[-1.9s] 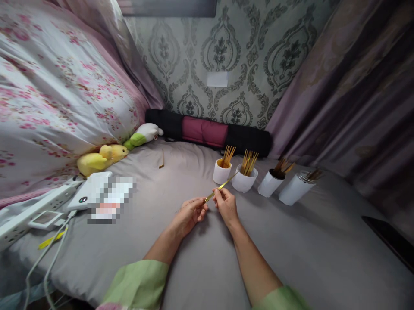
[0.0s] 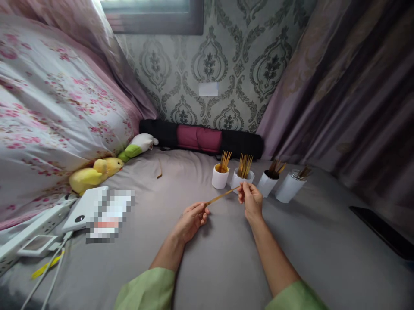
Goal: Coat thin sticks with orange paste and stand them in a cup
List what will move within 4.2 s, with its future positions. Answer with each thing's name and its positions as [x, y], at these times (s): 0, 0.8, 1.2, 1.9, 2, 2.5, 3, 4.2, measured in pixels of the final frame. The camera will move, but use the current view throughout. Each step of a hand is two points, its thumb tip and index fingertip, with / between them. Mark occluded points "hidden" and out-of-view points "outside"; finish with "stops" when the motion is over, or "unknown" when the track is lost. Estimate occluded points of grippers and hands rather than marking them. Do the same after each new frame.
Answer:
thin golden stick: [224, 195] [233, 181] [244, 167] [235, 158] [233, 159] [228, 163] hidden hidden
right hand: [244, 182]/[241, 185] [256, 164]/[254, 169] [268, 149]/[266, 154] [248, 140]/[247, 144] [245, 141]/[243, 145] [236, 149]/[234, 153] [233, 153]/[231, 157] [232, 158]/[230, 158]

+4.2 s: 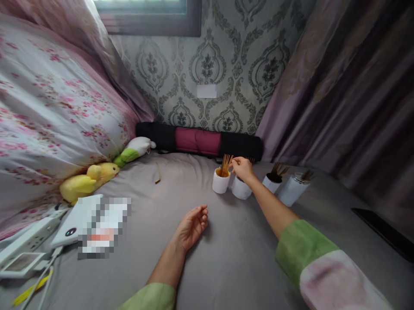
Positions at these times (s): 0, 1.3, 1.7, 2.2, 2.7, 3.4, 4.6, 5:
left hand: [203, 208]/[206, 207] [202, 209]/[205, 207] [202, 209]/[205, 206] [202, 209]/[205, 207] [202, 209]/[204, 207] [190, 197]/[190, 195] [167, 182]/[166, 182] [161, 180]/[160, 180]
right hand: [232, 161]/[230, 162] [238, 165]/[234, 166] [231, 172]/[227, 173] [219, 192]/[215, 196] [219, 196]/[215, 201] [218, 197]/[213, 204] stops

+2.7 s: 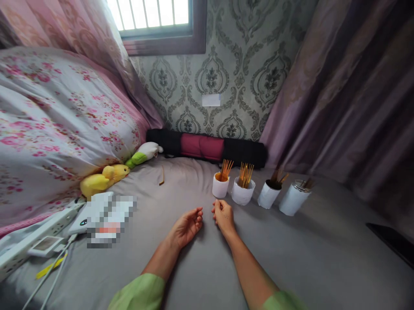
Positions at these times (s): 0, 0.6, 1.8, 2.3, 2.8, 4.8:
left hand: [199, 211]/[201, 209] [189, 199]/[189, 197] [169, 184]/[168, 183] [164, 182]/[163, 182] [158, 182]/[158, 181] [164, 184]/[162, 181]

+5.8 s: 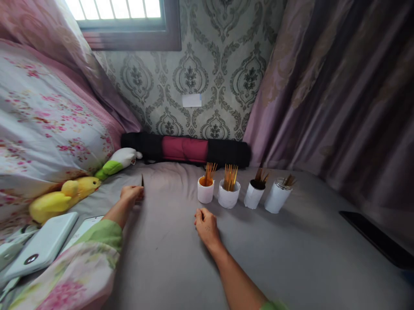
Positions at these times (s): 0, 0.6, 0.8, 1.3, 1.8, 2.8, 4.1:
thin golden stick: [142, 182] [149, 186] [153, 191] [163, 200] [173, 203] [174, 200] [195, 206]
left hand: [145, 189]/[143, 188] [154, 195]/[155, 192] [159, 201]/[161, 196] [171, 211]/[172, 206] [182, 220]/[183, 216] [182, 225]/[185, 219] [182, 233]/[189, 225]

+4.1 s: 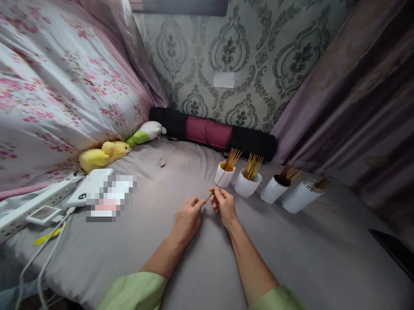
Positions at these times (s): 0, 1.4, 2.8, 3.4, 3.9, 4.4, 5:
thin golden stick: [216, 187] [218, 188] [218, 188] [218, 192] [220, 196] [223, 196] [227, 193]
left hand: [200, 208]/[207, 203] [201, 202]/[205, 202] [206, 200]/[207, 202] [206, 204]/[208, 204] [207, 206]/[209, 205] [208, 206]/[209, 207] [210, 206]/[212, 207]
right hand: [216, 187]/[210, 190] [214, 189]/[211, 191] [217, 188]/[213, 192] [218, 188]/[215, 191] [236, 179]/[231, 182] unknown

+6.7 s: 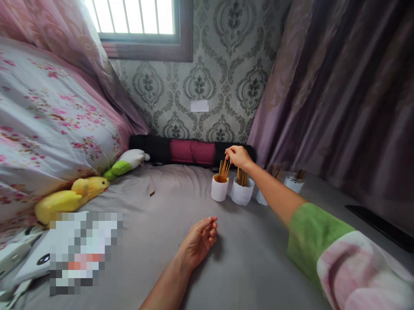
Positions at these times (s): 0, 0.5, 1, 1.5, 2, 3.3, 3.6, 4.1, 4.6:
right hand: [226, 150]/[225, 154] [220, 156]/[218, 159] [218, 159]/[217, 163] [220, 158]/[218, 159] [222, 157]/[220, 157] [236, 169]/[231, 172] [225, 189]/[221, 195] [218, 205]/[214, 212] [218, 206]/[214, 214]

